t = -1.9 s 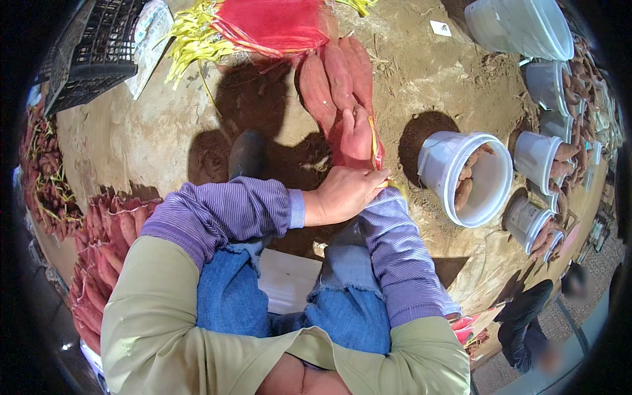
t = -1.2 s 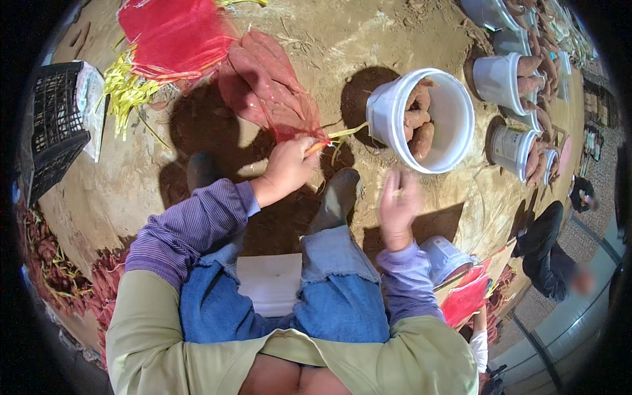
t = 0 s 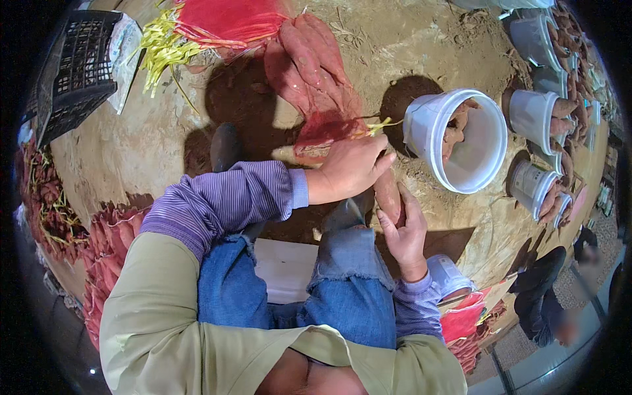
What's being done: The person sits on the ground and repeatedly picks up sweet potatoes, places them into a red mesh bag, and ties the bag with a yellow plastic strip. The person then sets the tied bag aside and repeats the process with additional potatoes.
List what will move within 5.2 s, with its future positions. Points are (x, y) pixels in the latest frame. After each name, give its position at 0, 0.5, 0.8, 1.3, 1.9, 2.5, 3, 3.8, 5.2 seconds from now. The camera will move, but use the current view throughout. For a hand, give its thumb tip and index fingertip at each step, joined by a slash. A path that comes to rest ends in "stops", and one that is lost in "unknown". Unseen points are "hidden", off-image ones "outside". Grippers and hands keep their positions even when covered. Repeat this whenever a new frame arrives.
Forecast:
red mesh bag with yellow drawstring: (316, 87) (313, 77) (309, 75) (317, 79) (318, 75) (325, 78) (326, 79) (324, 77) (319, 77)
tapered sweet potato: (387, 192) (406, 204) (376, 195) (341, 109) (350, 91) hidden hidden hidden hidden
thick sweet potato: hidden hidden hidden hidden hidden hidden (477, 154) (464, 237) (389, 195)
left hand: (393, 159)/(375, 149) (370, 145)/(369, 127) (346, 143)/(349, 133) (371, 164)/(373, 157) (350, 143)/(352, 135) (352, 132)/(352, 125) (350, 131)/(350, 124) (344, 126)/(344, 118) (356, 142)/(358, 130)
right hand: (381, 211)/(402, 185) (408, 210)/(405, 203) (379, 208)/(380, 193) (336, 127)/(352, 104) (354, 108)/(378, 93) (445, 161)/(459, 148) (503, 158)/(510, 139) (509, 208)/(494, 191) (384, 215)/(398, 201)

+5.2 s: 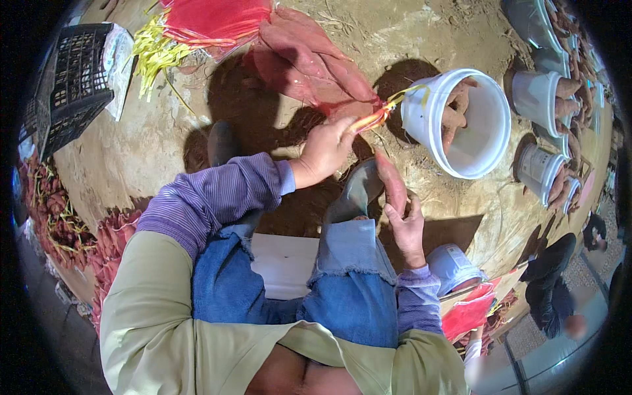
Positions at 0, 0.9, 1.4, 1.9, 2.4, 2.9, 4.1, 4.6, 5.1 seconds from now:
red mesh bag with yellow drawstring: (311, 67) (319, 67) (311, 65) (325, 67) (316, 67) (315, 66) (308, 71) (310, 71) (312, 73)
thick sweet potato: (392, 185) (346, 84) (344, 81) hidden hidden hidden hidden hidden hidden
small sweet potato: hidden hidden hidden (459, 121) (473, 119) (376, 152) (328, 107) stops
left hand: (353, 131)/(355, 118) (362, 141)/(371, 128) (363, 130)/(369, 116) (358, 123)/(363, 110) (356, 126)/(360, 115) (359, 135)/(363, 119) (354, 151)/(359, 136) (341, 154)/(340, 131) (329, 158)/(327, 150)
right hand: (387, 206)/(401, 191) (344, 110)/(364, 79) (344, 104)/(354, 68) (380, 141)/(390, 124) (461, 128)/(478, 109) (371, 168)/(380, 148) (337, 135)/(346, 124) (335, 147)/(344, 129) (329, 148)/(344, 133)

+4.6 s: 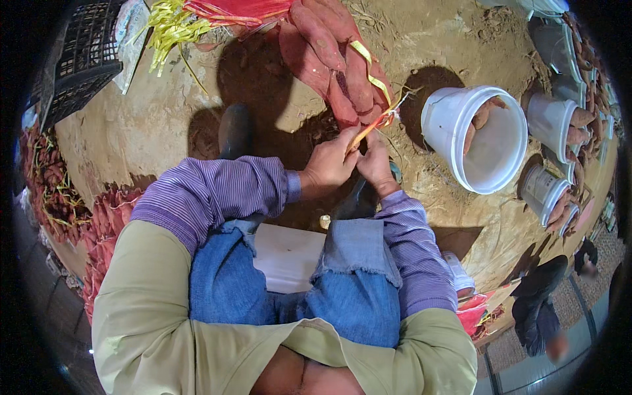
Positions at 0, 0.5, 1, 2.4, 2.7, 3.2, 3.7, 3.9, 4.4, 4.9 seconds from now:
red mesh bag with yellow drawstring: (334, 64) (334, 66) (332, 64) (330, 60) (332, 58) (330, 63) (336, 63) (328, 60) (330, 55) (332, 51)
long slender sweet potato: hidden hidden hidden (486, 171) (390, 183) (349, 100) hidden hidden hidden hidden
long pointed sweet potato: hidden hidden hidden hidden hidden hidden hidden (480, 114) (507, 135) (409, 206)
left hand: (356, 152)/(358, 129) (343, 154)/(341, 146) (331, 167)/(339, 160) (339, 135)/(332, 132) (345, 143)/(345, 133) (355, 159)/(353, 155) (357, 156)/(354, 154) (352, 154)/(348, 150) (355, 145)/(353, 138) (369, 128)/(369, 109)
right hand: (349, 144)/(360, 127) (343, 144)/(359, 130) (328, 130)/(342, 121) (493, 214)/(490, 197) (421, 208)/(407, 198) (364, 133)/(357, 127) (367, 131)/(377, 129) (444, 140)/(452, 137) (514, 142)/(513, 132) (412, 218)/(409, 194)

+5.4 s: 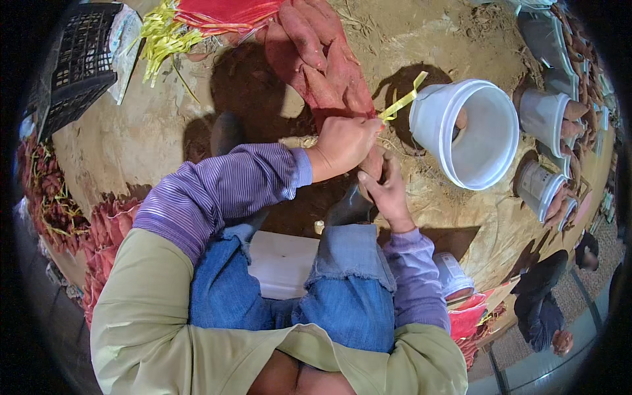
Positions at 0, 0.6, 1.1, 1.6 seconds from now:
long pointed sweet potato: (372, 160) (364, 97) (356, 78) (361, 74)
right hand: (361, 174)/(378, 148) (350, 158)/(369, 137) (360, 127)/(366, 107) (359, 108)/(368, 99)

